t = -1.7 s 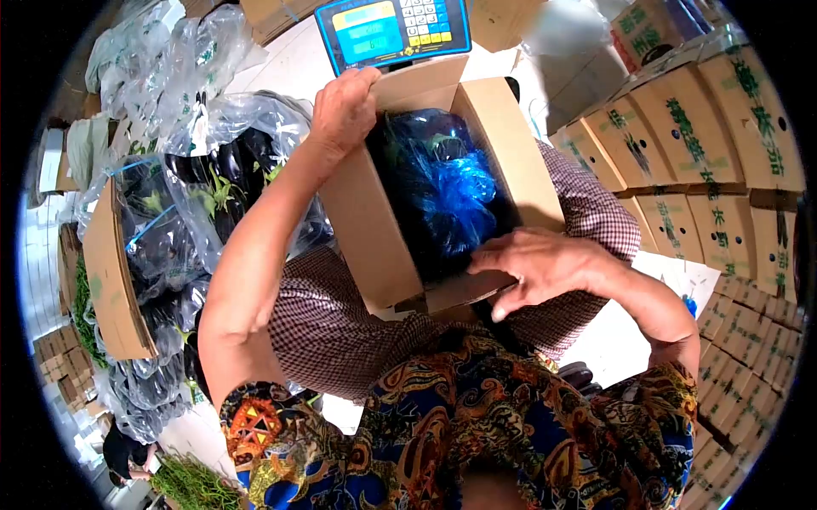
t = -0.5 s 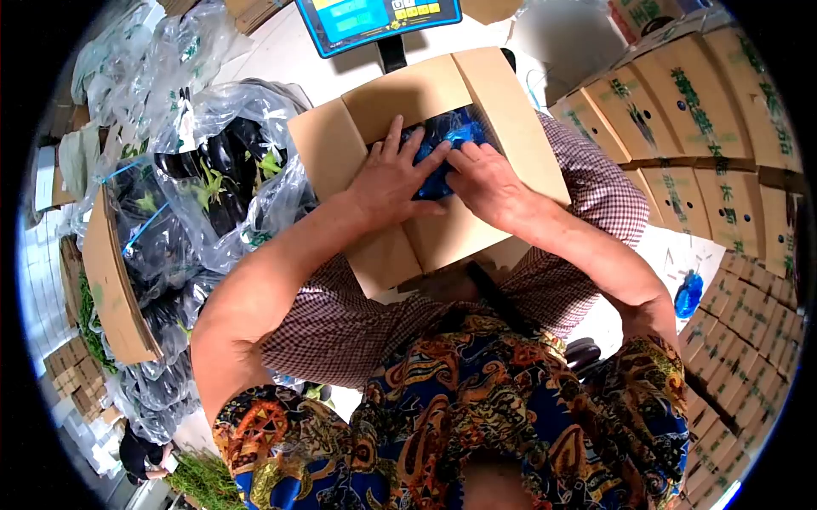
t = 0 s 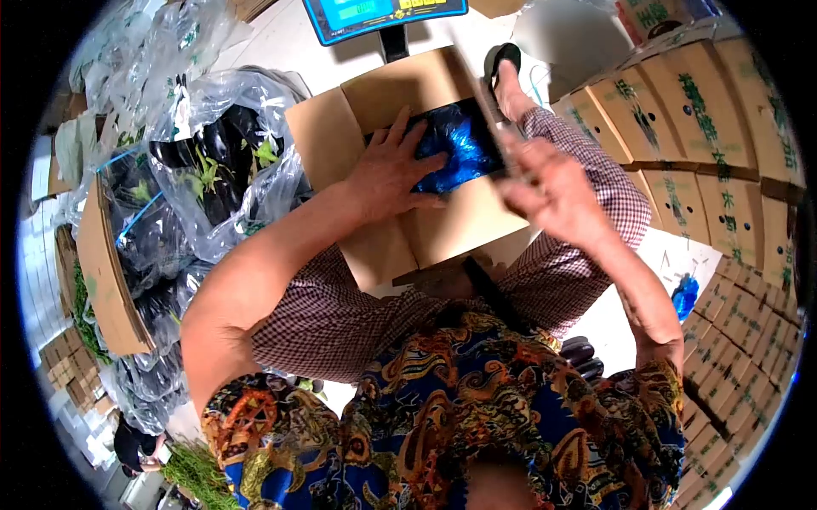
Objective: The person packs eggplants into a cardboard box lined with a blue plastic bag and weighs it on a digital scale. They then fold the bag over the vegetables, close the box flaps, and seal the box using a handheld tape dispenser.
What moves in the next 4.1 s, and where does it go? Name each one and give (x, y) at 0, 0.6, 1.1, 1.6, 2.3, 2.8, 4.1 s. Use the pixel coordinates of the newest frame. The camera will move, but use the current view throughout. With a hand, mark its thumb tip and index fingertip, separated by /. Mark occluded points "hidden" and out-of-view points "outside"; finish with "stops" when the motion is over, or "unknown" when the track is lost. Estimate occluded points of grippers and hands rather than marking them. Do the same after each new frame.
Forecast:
cardboard box of eggplants: (419, 166) (424, 163) (450, 137) (441, 136) (462, 141) (474, 132) (441, 137)
yellow tape dispenser: hidden hidden hidden hidden (583, 186) (574, 218) (526, 51)
left hand: (435, 204)/(440, 160) (351, 108)/(348, 92) (444, 64)/(414, 37) (453, 87)/(443, 44) (449, 68)/(444, 36) (448, 58)/(446, 38) (440, 49)/(432, 37)
right hand: (501, 185)/(502, 140) (464, 210)/(461, 165) (458, 178)/(453, 131) (474, 157)/(471, 123) (617, 201)/(616, 190) (578, 229)/(589, 220) (516, 95)/(521, 42)

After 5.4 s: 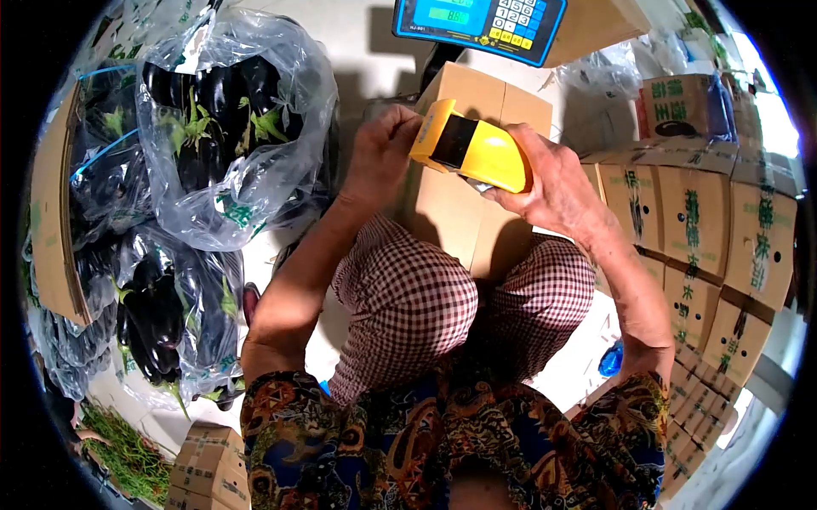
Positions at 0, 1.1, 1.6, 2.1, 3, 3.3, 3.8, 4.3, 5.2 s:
cardboard box of eggplants: (475, 185) (473, 174) (489, 177) (489, 181) (477, 187) (479, 183) (462, 173) (469, 167) (469, 182)
yellow tape dispenser: (472, 150) (492, 166) (493, 171) (525, 183) (560, 219) (540, 191) (477, 149) (545, 224) (521, 174)
left hand: (421, 124)/(422, 132) (407, 155)/(400, 146) (507, 109)/(514, 74) (511, 111)/(506, 83) (438, 153)/(443, 158) (431, 141)/(429, 132) (429, 114)/(424, 107) (419, 108)/(406, 107) (409, 127)/(417, 136)
right hand: (494, 187)/(506, 138) (518, 190)/(526, 151) (527, 206)/(535, 153) (560, 207)/(564, 169) (567, 229)/(577, 212) (571, 219)/(574, 189) (517, 178)/(525, 147) (555, 237)/(567, 217) (562, 209)/(569, 176)

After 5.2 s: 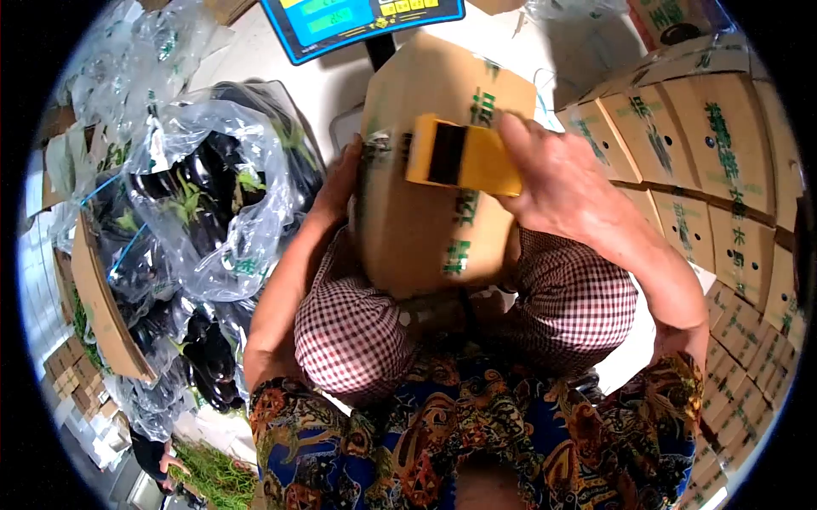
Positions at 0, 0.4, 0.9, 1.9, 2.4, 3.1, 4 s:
cardboard box of eggplants: (438, 172) (396, 168) (394, 160) (385, 160) (447, 162) (453, 199) (451, 159)
yellow tape dispenser: (462, 156) (363, 145) (516, 177) (513, 160) (604, 150) (533, 144) (631, 169)
left hand: (358, 138)/(379, 139) (338, 137)/(345, 123) (327, 120)/(331, 121) (331, 116)/(328, 130) (440, 161)/(419, 97) (371, 214)/(375, 219) (374, 134)/(341, 104)
right hand: (523, 182)/(515, 139) (412, 167)/(406, 115) (529, 190)/(544, 167) (483, 162)/(472, 146) (609, 150)/(600, 151) (531, 132)/(521, 128) (656, 181)/(613, 140)

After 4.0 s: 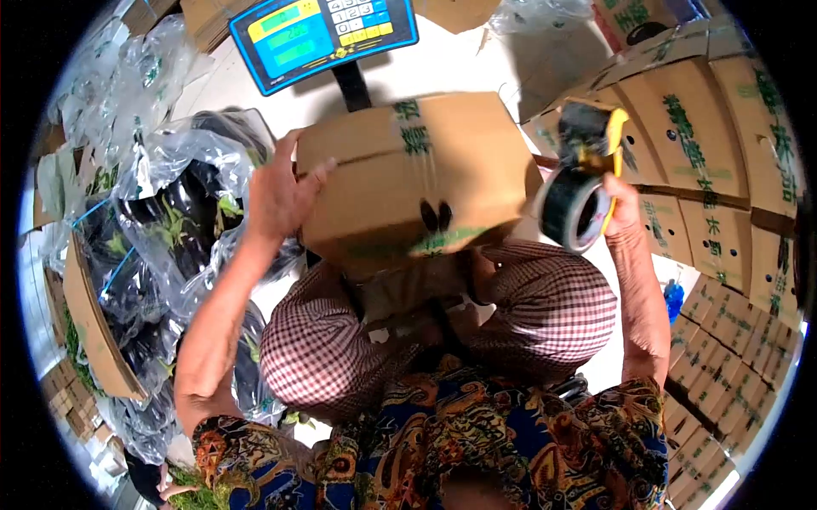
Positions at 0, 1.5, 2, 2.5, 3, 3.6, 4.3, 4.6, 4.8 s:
cardboard box of eggplants: (415, 178) (430, 209) (430, 209) (430, 209) (430, 209) (430, 209) (420, 203) (430, 205) (406, 218)
yellow tape dispenser: (582, 172) (386, 189) (364, 201) (360, 211) (356, 206) (352, 208) (357, 206) (348, 207) (355, 207)
left hand: (332, 161)/(304, 134) (311, 195)/(341, 190) (300, 199)/(316, 207) (264, 209)/(273, 222) (304, 199)/(313, 202) (333, 189)/(335, 190) (327, 161)/(331, 151) (328, 151)/(344, 152) (320, 151)/(321, 139)
right hand: (607, 180)/(564, 145) (393, 244)/(402, 173) (386, 245)/(395, 182) (387, 246)/(385, 188) (380, 232)/(375, 184) (375, 228)/(362, 185) (381, 228)/(377, 181) (377, 226)/(379, 188) (387, 230)/(384, 180)

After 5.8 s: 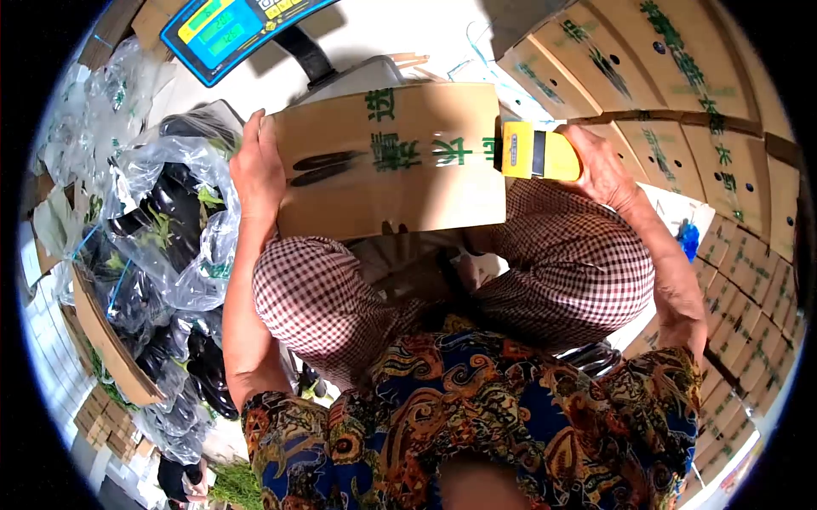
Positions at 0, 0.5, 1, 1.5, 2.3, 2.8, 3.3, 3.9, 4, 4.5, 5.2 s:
cardboard box of eggplants: (388, 161) (354, 149) (356, 152) (359, 158) (379, 154) (373, 160) (379, 155) (446, 47) (435, 37) (441, 8) outside
yellow tape dispenser: (539, 153) (481, 139) (487, 146) (492, 135) hidden hidden hidden (524, 210) stops
left hand: (267, 122)/(260, 111) (230, 116)/(234, 126) (231, 119)/(245, 135) (231, 126)/(249, 134) (246, 119)/(277, 119) (244, 127)/(274, 117) (244, 133)/(270, 119) (322, 43)/(353, 47) (335, 36)/(347, 43) (392, 13)/(388, 15) outside
right hand: (550, 168)/(561, 139) (484, 157)/(492, 119) (510, 153)/(518, 133) (476, 144)/(477, 134) (460, 95)/(454, 86) (505, 154)/(500, 147) (484, 145)/(478, 144) (569, 25)/(543, 39) (535, 38)/(519, 44) (473, 16)/(501, 17) (490, 24)/(507, 25)

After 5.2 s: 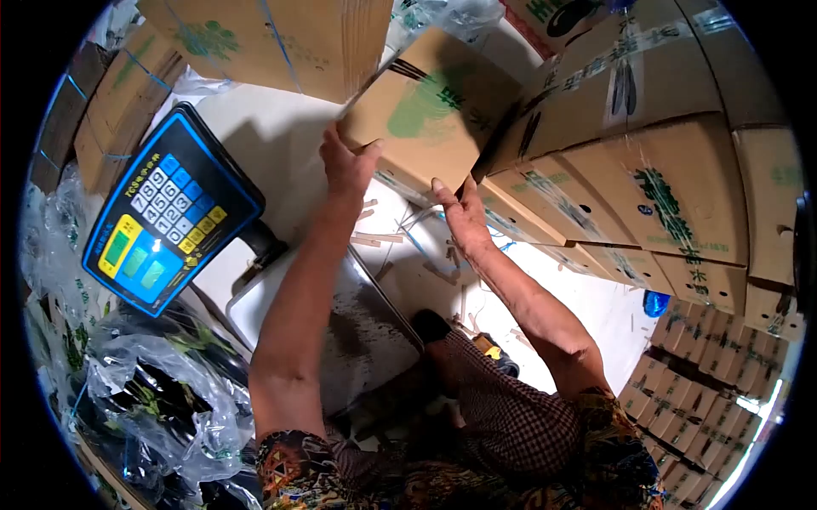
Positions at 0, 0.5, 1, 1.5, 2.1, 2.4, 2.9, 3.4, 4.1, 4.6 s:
flattened cardboard box: (108, 478) (108, 478) (108, 478) (108, 478) (108, 478) (132, 493) (133, 501) (134, 491) hidden (285, 443)
left hand: (378, 137)/(338, 119) (394, 156)/(363, 121) (265, 339)/(257, 323) (272, 452)/(269, 446) outside outside outside outside unknown
right hand: (433, 183)/(453, 167) (449, 187)/(442, 207) (396, 312)/(402, 296) (435, 310)/(434, 303) (461, 325)/(461, 315) (459, 322)/(460, 312) (465, 320)/(464, 310) (467, 320)/(466, 309) unknown

